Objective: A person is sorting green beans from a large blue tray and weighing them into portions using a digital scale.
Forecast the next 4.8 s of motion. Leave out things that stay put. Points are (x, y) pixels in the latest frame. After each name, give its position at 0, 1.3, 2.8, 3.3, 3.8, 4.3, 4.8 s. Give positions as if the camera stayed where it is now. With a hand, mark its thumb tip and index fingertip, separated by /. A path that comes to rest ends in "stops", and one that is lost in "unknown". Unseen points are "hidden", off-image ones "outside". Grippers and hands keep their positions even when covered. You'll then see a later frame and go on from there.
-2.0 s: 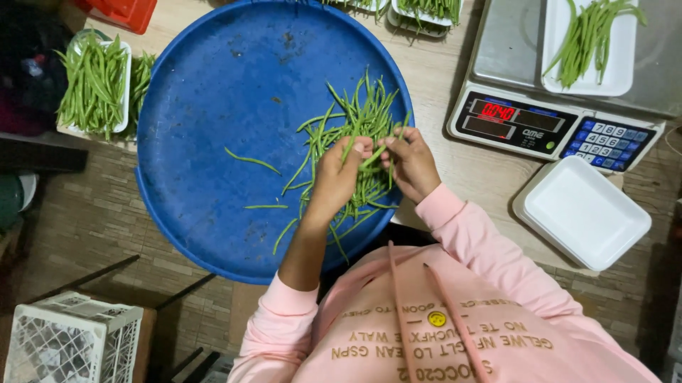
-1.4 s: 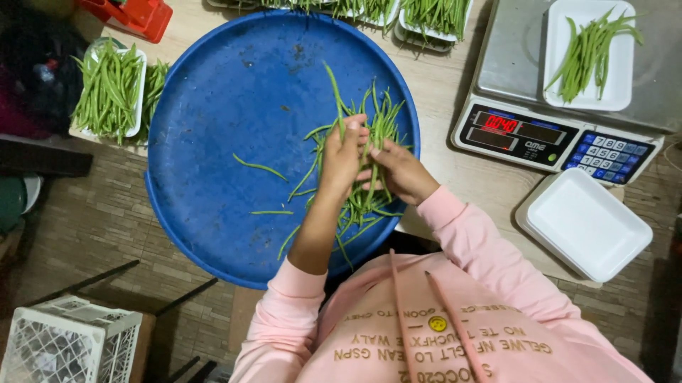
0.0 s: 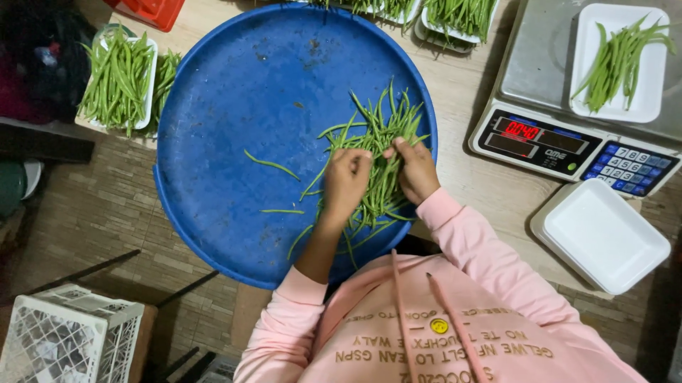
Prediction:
bunch of green beans: (399, 151) (406, 167) (364, 145) (384, 170) (407, 170) (413, 181) (427, 166)
left hand: (367, 158)/(369, 153) (345, 148)/(341, 128) (309, 139)/(298, 96) (352, 129)/(347, 130) (352, 151)/(346, 150) (395, 170)/(401, 158) (412, 168)/(427, 167)
right hand: (399, 137)/(396, 140) (406, 136)/(407, 148) (344, 143)/(338, 132) (377, 151)/(368, 150) (401, 150)/(394, 147) (395, 149)/(390, 165) (418, 148)/(413, 149)

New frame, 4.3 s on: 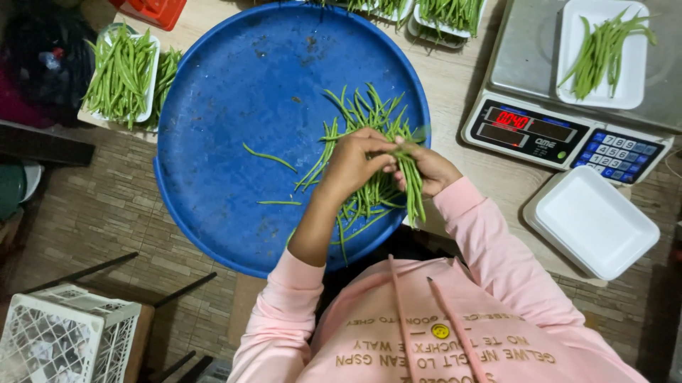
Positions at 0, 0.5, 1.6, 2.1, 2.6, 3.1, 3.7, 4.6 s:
bunch of green beans: (409, 170) (423, 155) (430, 150) (436, 151) (431, 148) (415, 135) (414, 139) (430, 143)
left hand: (391, 159)/(397, 147) (408, 156)/(422, 155) (417, 151)/(416, 152) (377, 172)/(358, 158) (365, 143)/(363, 133) (393, 139)/(386, 119) (392, 135)/(384, 122) (398, 126)/(400, 122)
right hand: (392, 140)/(386, 156) (414, 139)/(409, 141) (417, 136)/(415, 131) (429, 134)/(426, 132) (421, 132)/(418, 130) (394, 135)/(401, 129) (392, 134)/(397, 131) (412, 152)/(410, 139)

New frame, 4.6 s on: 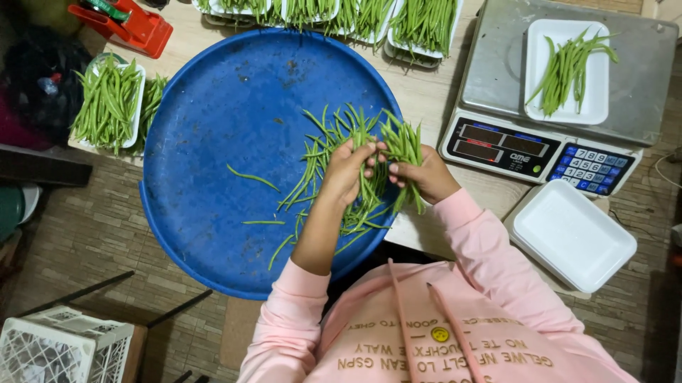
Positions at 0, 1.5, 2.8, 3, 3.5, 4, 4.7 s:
bunch of green beans: (406, 160) (518, 129) (571, 70) (563, 70) (561, 69) (568, 71) (568, 71)
left hand: (374, 144)/(376, 140) (477, 132)/(472, 119) (554, 54)/(554, 60) (560, 62)/(544, 65) (549, 57)/(552, 67) (413, 100)/(413, 97) (368, 182)/(325, 148)
right hand: (389, 169)/(387, 156) (500, 119)/(500, 115) (583, 64)/(578, 58) (576, 64)/(582, 57) (581, 61)/(573, 67) (602, 60)/(602, 46) (403, 163)/(399, 162)

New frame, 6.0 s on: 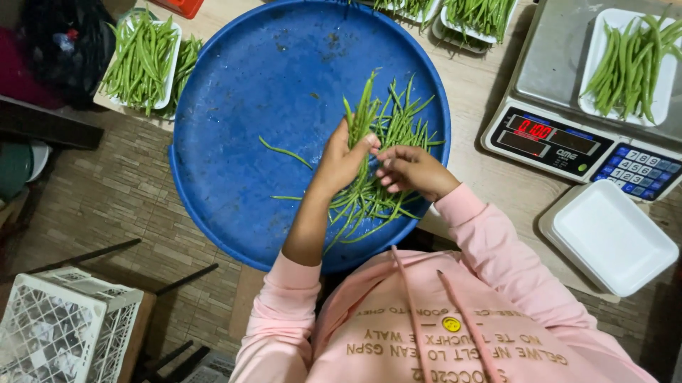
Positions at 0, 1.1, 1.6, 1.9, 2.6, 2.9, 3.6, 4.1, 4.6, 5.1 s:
bunch of green beans: (360, 126) (338, 103) (341, 94) (397, 157) (426, 135) (441, 136) (606, 97) (655, 55) (648, 56) (649, 56)
left hand: (372, 137)/(371, 117) (355, 89)/(348, 73) (377, 102)/(364, 90) (420, 167)/(415, 154) (357, 145)/(376, 128) (400, 144)/(409, 136) (595, 92)/(574, 71) (633, 53)/(633, 34) (610, 50)/(601, 47) (635, 25)/(618, 14)
right hand: (384, 164)/(378, 160) (382, 151)/(367, 125) (393, 139)/(359, 161) (399, 115)/(373, 115) (437, 99)/(443, 80) (433, 117)/(436, 100) (593, 74)/(599, 69) (645, 42)/(646, 39) (668, 45)/(666, 43) (670, 68)/(661, 59)

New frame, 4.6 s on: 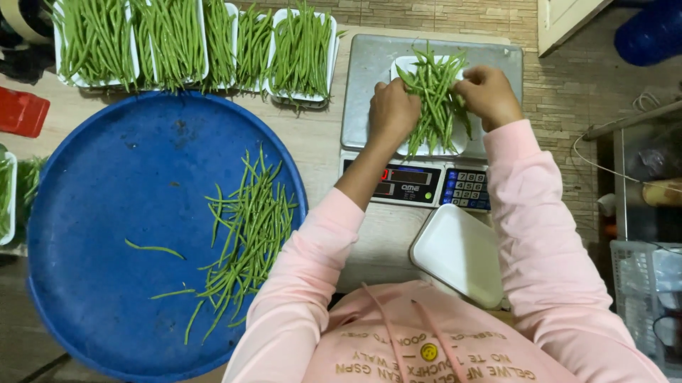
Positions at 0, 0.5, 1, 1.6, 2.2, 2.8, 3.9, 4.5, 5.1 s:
bunch of green beans: hidden hidden hidden hidden hidden hidden hidden (267, 225) (238, 221)
left hand: (409, 97)/(407, 93) (423, 72)/(411, 62) (412, 90)/(404, 89) (409, 95)/(400, 84) (408, 123)/(396, 122) (406, 116)/(398, 118) (218, 268)/(180, 269) (282, 219)/(255, 216) (250, 243)/(246, 220)
right hand: (453, 84)/(457, 78) (464, 101)/(455, 94) (450, 105)/(460, 97) (453, 109)/(454, 103) (458, 113)/(455, 106) (456, 142)/(452, 133) (319, 194)/(316, 195) (304, 219)/(300, 217) (247, 224)/(250, 219)

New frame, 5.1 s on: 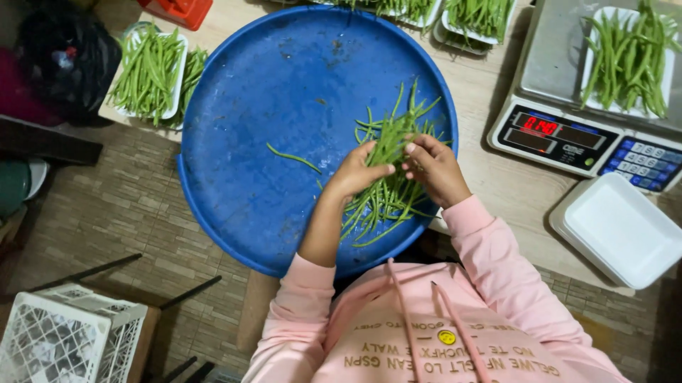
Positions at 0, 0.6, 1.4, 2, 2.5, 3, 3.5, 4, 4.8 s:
bunch of green beans: (390, 144) (381, 144) (392, 149) (382, 137) (393, 155) (406, 141) (419, 137) (389, 168) (391, 182)
left hand: (396, 168)/(390, 147) (386, 168)/(384, 152) (388, 178)/(374, 154) (382, 158)/(381, 138) (380, 169)/(378, 150) (358, 164)/(360, 148) (355, 168)/(358, 155) (360, 153)/(382, 129) (377, 178)/(393, 165)
right hand: (406, 146)/(405, 144) (391, 154)/(390, 148) (407, 125)/(404, 121) (390, 140)/(397, 119) (396, 130)/(389, 135) (419, 126)/(410, 126) (433, 114)/(422, 109) (392, 139)/(374, 149) (392, 148)/(388, 159)

